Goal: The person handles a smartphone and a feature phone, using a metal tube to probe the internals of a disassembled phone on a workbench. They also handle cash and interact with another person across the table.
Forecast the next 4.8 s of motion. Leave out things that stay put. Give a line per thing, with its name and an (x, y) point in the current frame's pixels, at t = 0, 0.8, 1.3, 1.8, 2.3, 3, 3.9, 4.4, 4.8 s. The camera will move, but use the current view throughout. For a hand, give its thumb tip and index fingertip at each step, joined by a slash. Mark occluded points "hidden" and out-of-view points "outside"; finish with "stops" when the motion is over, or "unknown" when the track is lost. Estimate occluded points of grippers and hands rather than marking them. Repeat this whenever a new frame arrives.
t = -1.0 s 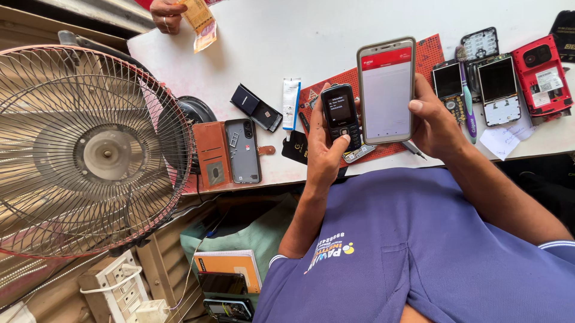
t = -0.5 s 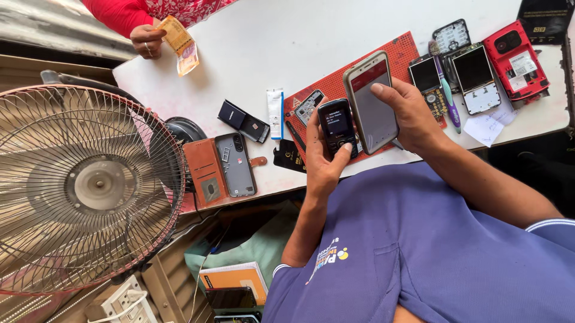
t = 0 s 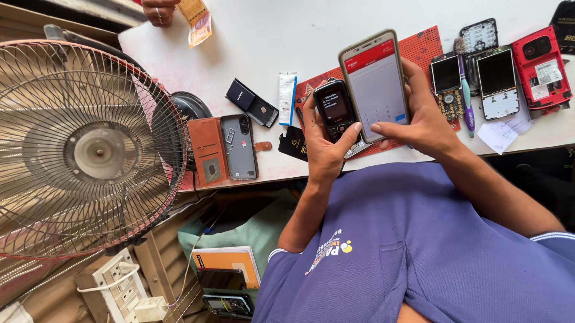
smartphone in pale case: (375, 87) (381, 86) (378, 88) (378, 89) (378, 88) (375, 89) (379, 92) (385, 92) (381, 95)
left hand: (357, 125)/(324, 89) (361, 127)/(327, 90) (360, 129)/(326, 92) (360, 129)/(327, 92) (361, 129)/(327, 93) (347, 130)/(323, 85) (352, 120)/(334, 86) (358, 108)/(337, 82) (345, 100)/(333, 82)
right hand: (378, 127)/(393, 60) (394, 119)/(398, 61) (399, 120)/(396, 62) (391, 125)/(395, 61) (383, 116)/(394, 63) (397, 124)/(394, 61) (402, 125)/(402, 63) (409, 129)/(407, 64) (402, 132)/(403, 69)

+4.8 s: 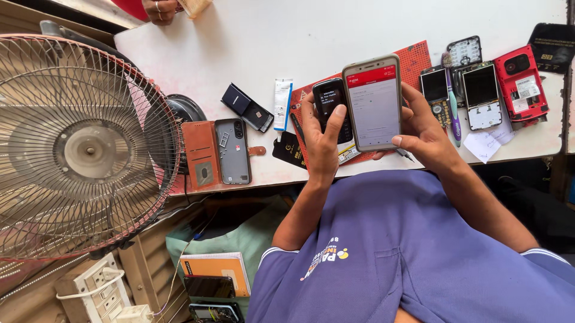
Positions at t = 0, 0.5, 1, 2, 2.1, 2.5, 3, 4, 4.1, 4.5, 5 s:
smartphone in pale case: (374, 104) (383, 102) (387, 101) (383, 105) (383, 105) (382, 106) (383, 105) (383, 102) (387, 100) (382, 101) (390, 99)
black feature phone: (332, 111) (340, 113) (341, 116) (338, 119) (337, 119) (337, 120) (338, 118) (222, 41) (219, 40) (221, 48) (221, 48)
orange banknote: (195, 6) (195, 6) (195, 6) (195, 6) (195, 6) (195, 6) (195, 6) (195, 6) (195, 6) (195, 6) (224, 60)
left hand: (340, 108)/(329, 90) (350, 124)/(330, 91) (351, 128)/(329, 93) (348, 130)/(328, 96) (348, 131)/(327, 97) (347, 131)/(326, 97) (348, 131)/(327, 95) (225, 34)/(197, 26) (224, 39)/(195, 33) (160, 20)/(182, 23) (187, 63)/(178, 54)
right hand: (394, 140)/(395, 80) (406, 137)/(404, 76) (408, 137)/(407, 76) (404, 143)/(410, 80) (403, 144)/(410, 81) (404, 144)/(407, 81) (404, 142)/(408, 80) (406, 138)/(403, 76) (407, 137)/(404, 74) (403, 135)/(399, 73) (396, 139)/(411, 73)

